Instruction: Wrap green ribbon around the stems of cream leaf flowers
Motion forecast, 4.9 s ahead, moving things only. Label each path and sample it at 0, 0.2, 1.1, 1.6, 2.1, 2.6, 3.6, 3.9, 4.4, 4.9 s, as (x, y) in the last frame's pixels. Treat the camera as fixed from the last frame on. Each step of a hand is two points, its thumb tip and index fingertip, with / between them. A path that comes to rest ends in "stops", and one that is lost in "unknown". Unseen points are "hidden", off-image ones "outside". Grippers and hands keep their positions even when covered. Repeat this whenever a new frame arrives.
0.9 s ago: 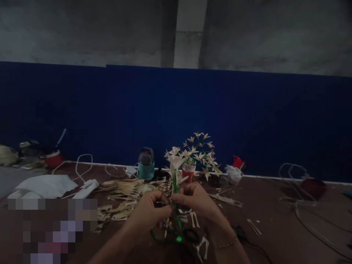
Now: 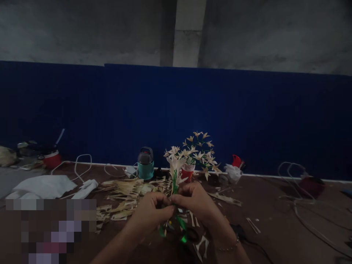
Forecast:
left hand: (173, 208)/(169, 214) (173, 207)/(167, 213) (170, 203)/(166, 210) (171, 204)/(167, 209) (173, 205)/(166, 208) (171, 203)/(168, 208) (173, 209)/(166, 210) (173, 207)/(167, 208) (175, 210)/(168, 213) (172, 207)/(167, 213)
right hand: (171, 197)/(181, 205) (169, 197)/(179, 204) (169, 195)/(177, 199) (169, 196)/(176, 200) (173, 198)/(177, 200) (168, 195)/(176, 197) (173, 199)/(176, 204) (172, 196)/(178, 203) (173, 198)/(179, 205) (170, 197)/(178, 202)

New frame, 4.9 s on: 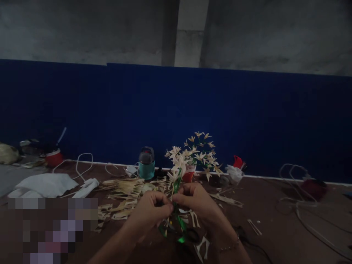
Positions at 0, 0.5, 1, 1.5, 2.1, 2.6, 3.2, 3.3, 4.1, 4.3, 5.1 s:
cream leaf flower sprig: (177, 179) (187, 183) (180, 179) (182, 179) (183, 179) (176, 178) (175, 177) (174, 177) (178, 178) stops
shiny green ribbon: (181, 230) (186, 228) (182, 227) (182, 228) (186, 232) (175, 222) (181, 227) (181, 227) (187, 232) (183, 231) (184, 229)
left hand: (173, 207)/(168, 213) (173, 209)/(167, 212) (174, 206)/(170, 213) (172, 209)/(171, 215) (176, 213)/(169, 216) (171, 205)/(171, 213) (171, 206)/(172, 213) (171, 207)/(173, 213) (178, 215)/(172, 215) (177, 213)/(170, 212) (173, 207)/(168, 210)
right hand: (171, 197)/(180, 202) (180, 205)/(176, 202) (174, 200)/(181, 202) (173, 201)/(181, 204) (178, 208)/(181, 205) (173, 199)/(179, 201) (173, 199)/(177, 202) (172, 199)/(178, 201) (178, 205)/(179, 208) (175, 202)/(180, 207) (170, 198)/(181, 199)

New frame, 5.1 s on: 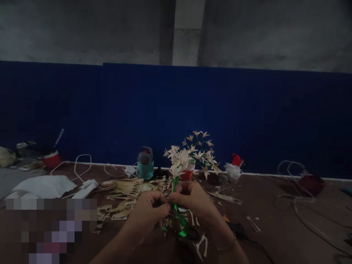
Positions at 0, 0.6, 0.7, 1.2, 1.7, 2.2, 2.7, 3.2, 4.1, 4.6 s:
cream leaf flower sprig: (175, 177) (176, 175) (175, 175) (175, 175) (175, 175) (174, 176) (175, 177) (176, 176) (172, 176) (160, 172)
shiny green ribbon: (182, 228) (183, 230) (181, 231) (179, 227) (183, 228) (178, 228) (180, 227) (182, 231) (179, 229) (166, 222)
left hand: (171, 206)/(166, 209) (173, 210)/(166, 212) (173, 208)/(166, 211) (172, 204)/(167, 208) (175, 207)/(168, 212) (172, 207)/(169, 210) (173, 204)/(167, 213) (176, 207)/(168, 212) (172, 202)/(167, 210) (160, 189)/(157, 196)
right hand: (168, 197)/(179, 198) (172, 199)/(178, 203) (171, 198)/(179, 202) (168, 194)/(176, 197) (174, 196)/(177, 203) (169, 195)/(177, 202) (169, 197)/(177, 201) (175, 198)/(179, 206) (169, 194)/(174, 199) (170, 191)/(168, 195)

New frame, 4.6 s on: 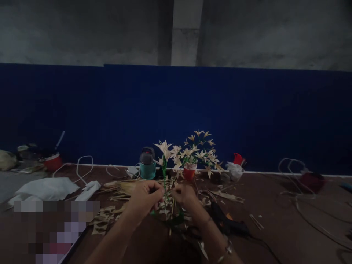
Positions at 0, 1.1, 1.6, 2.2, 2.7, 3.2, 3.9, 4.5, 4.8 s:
cream leaf flower sprig: (164, 172) (164, 171) (167, 172) (169, 172) (170, 172) (173, 173) (172, 173) (175, 174) (176, 175)
shiny green ribbon: (172, 221) (175, 222) (179, 224) (183, 226) (183, 227) (183, 228) (178, 225) (186, 229) (175, 222)
left hand: (165, 189)/(161, 196) (165, 188)/(162, 195) (169, 192)/(166, 200) (171, 192)/(163, 199) (172, 195)/(164, 201) (172, 203)/(166, 206) (175, 197)/(171, 204) (176, 207)/(169, 206) (174, 204)/(170, 209)
right hand: (174, 191)/(172, 195) (171, 179)/(173, 180) (171, 180)/(173, 180) (170, 184)/(169, 188) (170, 188)/(171, 193) (171, 195)/(177, 200) (170, 189)/(177, 193) (175, 195)/(176, 200) (170, 193)/(181, 198)

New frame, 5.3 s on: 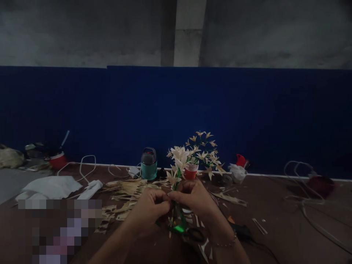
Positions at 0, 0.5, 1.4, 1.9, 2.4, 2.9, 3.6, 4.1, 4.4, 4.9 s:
shiny green ribbon: (179, 228) (173, 223) (183, 231) (171, 221) (171, 222) (185, 228) (181, 229) (172, 223) (174, 224) (186, 229)
left hand: (172, 205)/(167, 212) (169, 198)/(170, 207) (179, 206)/(172, 213) (173, 197)/(171, 209) (172, 195)/(170, 206) (178, 202)/(169, 208) (175, 202)/(168, 209) (169, 199)/(170, 207) (172, 194)/(167, 206) (175, 202)/(170, 208)
right hand: (170, 195)/(182, 201) (170, 188)/(173, 196) (173, 195)/(182, 200) (170, 188)/(174, 196) (168, 185)/(172, 192) (174, 195)/(176, 198) (173, 193)/(180, 202) (170, 188)/(171, 196) (170, 189)/(174, 196) (175, 194)/(179, 198)

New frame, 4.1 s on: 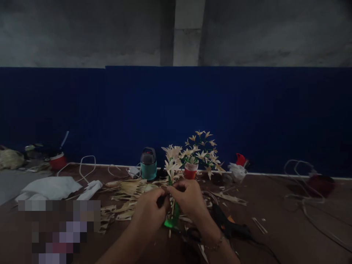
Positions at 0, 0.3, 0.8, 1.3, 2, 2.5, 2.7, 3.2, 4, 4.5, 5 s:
cream leaf flower sprig: (172, 175) (172, 174) (176, 175) (173, 174) (174, 174) (172, 173) (171, 174) (171, 174) (180, 179) (179, 197) (178, 197)
shiny green ribbon: (171, 222) (173, 224) (185, 228) (169, 217) (184, 228) (177, 229) (172, 222) (172, 223) (190, 242) (186, 237) (183, 235)
left hand: (168, 198)/(169, 207) (171, 194)/(166, 206) (174, 202)/(169, 208) (170, 196)/(166, 209) (176, 203)/(169, 211) (174, 202)/(169, 211) (171, 198)/(168, 209) (171, 196)/(168, 207) (182, 216)/(176, 220) (181, 229)/(176, 236) (181, 226)/(175, 234)
right hand: (170, 188)/(170, 196) (169, 188)/(173, 195) (174, 194)/(178, 198) (169, 190)/(175, 194) (174, 195)/(169, 198) (171, 193)/(178, 196) (169, 190)/(175, 195) (170, 187)/(172, 192) (179, 205)/(183, 210) (177, 219)/(183, 225) (176, 218)/(182, 223)

